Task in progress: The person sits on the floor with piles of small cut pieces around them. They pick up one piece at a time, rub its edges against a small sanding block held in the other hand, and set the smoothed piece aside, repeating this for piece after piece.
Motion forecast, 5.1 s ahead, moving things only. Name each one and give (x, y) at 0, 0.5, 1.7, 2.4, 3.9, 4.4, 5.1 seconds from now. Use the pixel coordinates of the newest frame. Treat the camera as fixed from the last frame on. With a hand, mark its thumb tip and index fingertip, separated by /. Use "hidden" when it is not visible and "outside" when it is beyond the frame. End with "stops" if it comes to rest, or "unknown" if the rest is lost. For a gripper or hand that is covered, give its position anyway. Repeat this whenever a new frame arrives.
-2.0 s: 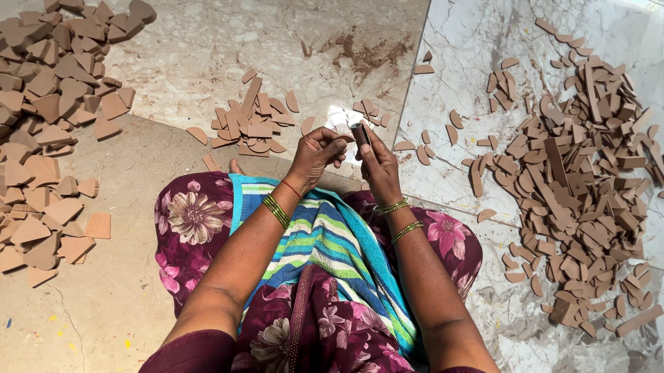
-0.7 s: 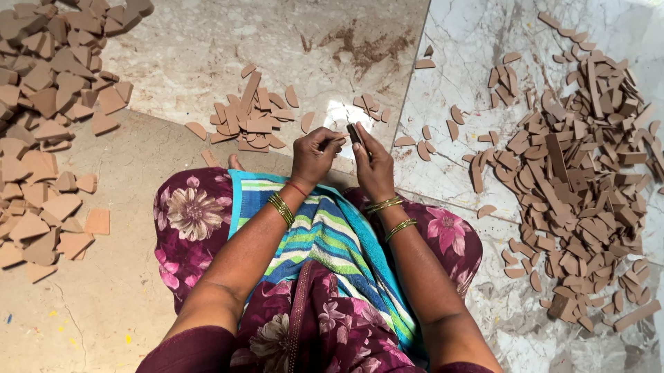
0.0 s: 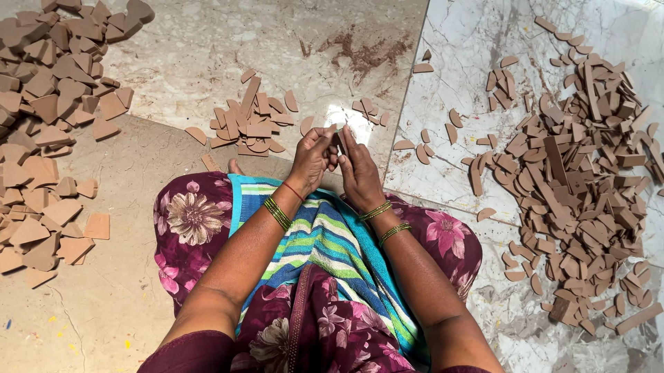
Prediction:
dark brown sanding block: (342, 142) (341, 142) (356, 134) (357, 136) (354, 166) (345, 165) (369, 132)
small tan half-moon piece: (332, 131) (327, 134) (352, 147) (345, 143) hidden hidden hidden
left hand: (328, 132)/(331, 136) (329, 131)/(329, 138) (347, 144)/(350, 151) (342, 143)/(342, 152) (328, 128)/(318, 115) (332, 136)/(325, 123) (351, 168)/(356, 142)
right hand: (340, 159)/(346, 128) (340, 161)/(342, 132) (359, 148)/(365, 121) (356, 150)/(364, 123) (362, 174)/(364, 166) (358, 176)/(360, 166) (348, 151)/(355, 144)

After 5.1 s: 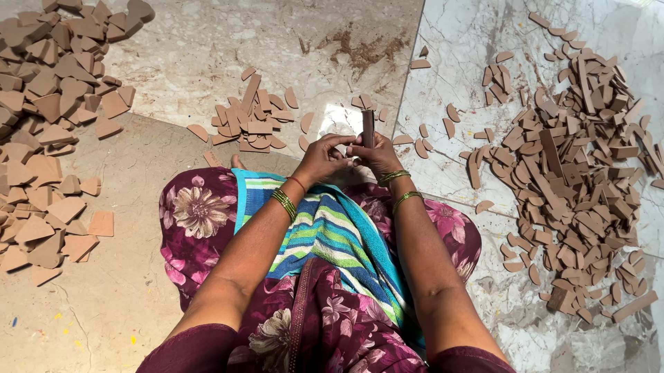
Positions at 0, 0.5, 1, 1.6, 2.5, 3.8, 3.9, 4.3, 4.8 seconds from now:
dark brown sanding block: (368, 128) (340, 130) (337, 125) (337, 123) (346, 122) (340, 164) (340, 166) (368, 129) (365, 133)
small tan half-moon piece: (352, 146) (331, 130) (329, 134) (327, 131) (337, 130) hidden hidden hidden hidden
left hand: (351, 165)/(356, 139) (336, 139)/(338, 124) (330, 138)/(336, 129) (327, 131)/(329, 122) (337, 143)/(333, 124) (259, 108)/(254, 109) (265, 108)/(239, 103) (347, 152)/(343, 129) (351, 162)/(345, 142)
right hand: (348, 147)/(355, 140) (353, 133)/(343, 121) (340, 140)/(342, 117) (338, 140)/(343, 116) (348, 135)/(347, 112) (355, 172)/(349, 158) (355, 173)/(350, 159) (348, 144)/(358, 131) (342, 144)/(354, 135)

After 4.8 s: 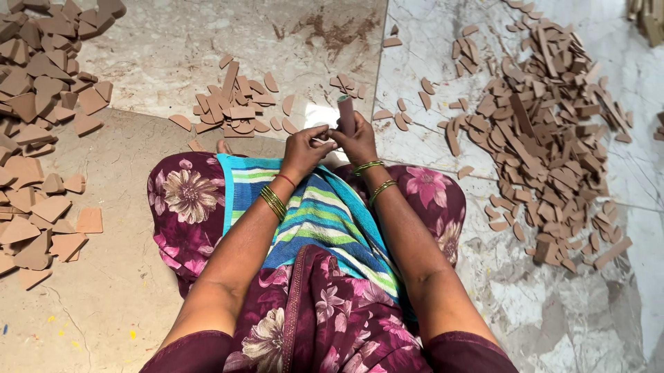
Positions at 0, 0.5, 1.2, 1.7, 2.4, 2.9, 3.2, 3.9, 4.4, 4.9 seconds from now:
dark brown sanding block: (347, 115) (346, 112) (317, 82) (318, 96) (330, 97) (322, 106) (351, 94) (329, 131) (328, 130) (331, 135)
small tan half-moon piece: (330, 133) (326, 129) (306, 89) (310, 102) (322, 109) (315, 103) (329, 103) (322, 137) stops
left hand: (335, 146)/(328, 127) (330, 136)/(328, 118) (309, 95)/(314, 85) (312, 108)/(315, 98) (320, 114)/(325, 106) (312, 106)/(321, 98) (326, 111)/(333, 96) (321, 137)/(323, 129) (317, 143)/(319, 134) (319, 143)/(321, 131)
right hand: (325, 128)/(335, 118) (322, 122)/(333, 112) (324, 94)/(323, 64) (325, 107)/(321, 77) (331, 108)/(334, 78) (326, 119)/(327, 88) (355, 98)/(354, 74) (330, 142)/(335, 111) (328, 144)/(334, 114) (336, 139)/(335, 117)

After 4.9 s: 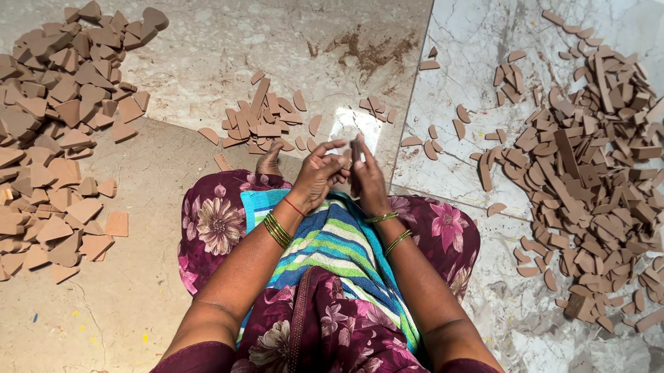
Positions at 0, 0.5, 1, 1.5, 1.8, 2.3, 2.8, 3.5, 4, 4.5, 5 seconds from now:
dark brown sanding block: (356, 154) (346, 157) (345, 158) (356, 145) (418, 103) (408, 141) (384, 145) (379, 133) (380, 151) (355, 152) (347, 160)
small tan half-moon piece: (411, 142) (411, 142) (411, 142) (411, 142) hidden hidden hidden (354, 146) (353, 158) (343, 153) (340, 146)
left hand: (342, 162)/(346, 149) (339, 156)/(342, 143) (333, 153)/(338, 145) (333, 149)/(339, 141) (282, 124)/(277, 111) (290, 128)/(271, 114) (304, 130)/(298, 115) (349, 166)/(347, 133) (355, 178)/(358, 141) (346, 165)/(347, 139) (344, 164)/(345, 141)
right hand: (360, 160)/(362, 136) (347, 169)/(352, 141) (346, 171)/(350, 142) (359, 153)/(361, 130) (413, 111)/(409, 102) (410, 151)/(417, 137) (390, 151)/(391, 140) (359, 150)/(365, 143) (357, 166)/(363, 162) (356, 165)/(355, 142) (351, 172)/(346, 149)

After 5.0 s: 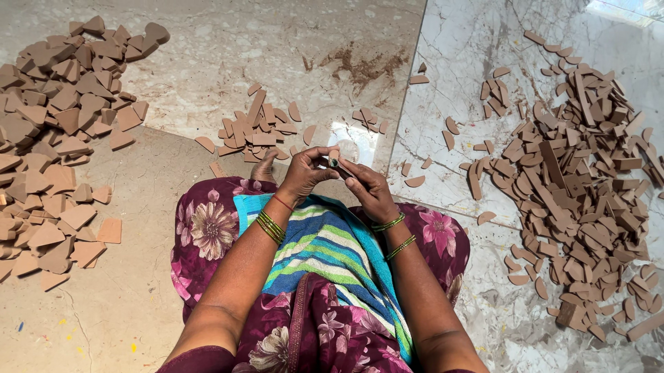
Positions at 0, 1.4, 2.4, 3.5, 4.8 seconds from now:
dark brown sanding block: (340, 169) (368, 154) (343, 159) (384, 154) (347, 167)
small tan half-moon piece: (334, 155) (345, 164) (334, 166) (338, 160) (331, 163)
left hand: (338, 174)/(339, 151) (350, 182)/(352, 152) (328, 153)/(356, 149) (321, 152)/(337, 151) (331, 159)/(328, 143)
right hand: (344, 180)/(340, 157) (362, 165)/(371, 143) (342, 179)/(344, 151) (381, 160)/(386, 145) (346, 180)/(348, 154)

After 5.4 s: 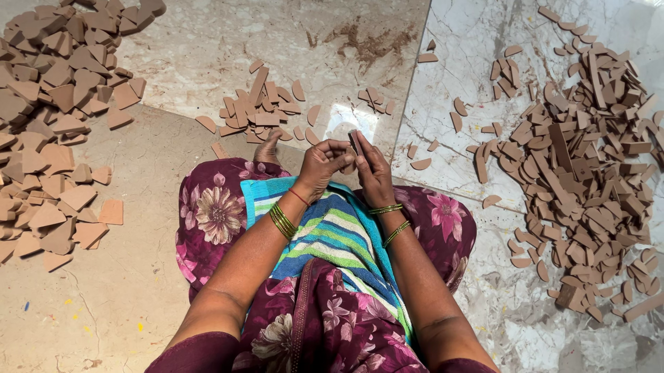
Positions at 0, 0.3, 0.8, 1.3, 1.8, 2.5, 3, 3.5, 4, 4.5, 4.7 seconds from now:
dark brown sanding block: (357, 145) (355, 145) (351, 149) (359, 145) (353, 144) (351, 148) (355, 142) (363, 149) (359, 152) (352, 149) (323, 163)
small tan half-moon piece: (350, 153) (333, 146) (337, 148) (351, 161) (347, 153) (342, 157) (346, 152) (347, 152) (343, 152) (316, 150) (320, 146)
left hand: (349, 154)/(348, 142) (333, 140)/(333, 132) (338, 144)/(339, 139) (351, 159)/(353, 154) (342, 147)/(339, 135) (342, 150)/(333, 129) (341, 147)/(336, 139) (343, 148)/(339, 140) (350, 155)/(350, 131) (308, 127)/(332, 127) (293, 129)/(331, 138)
right hand: (355, 158)/(358, 132) (356, 161)/(359, 136) (358, 161)/(361, 135) (361, 158)/(363, 134) (355, 159)/(358, 134) (353, 160)/(354, 135) (356, 156)/(361, 132) (350, 158)/(368, 131) (342, 167)/(362, 134) (348, 161)/(354, 134) (330, 176)/(325, 150)

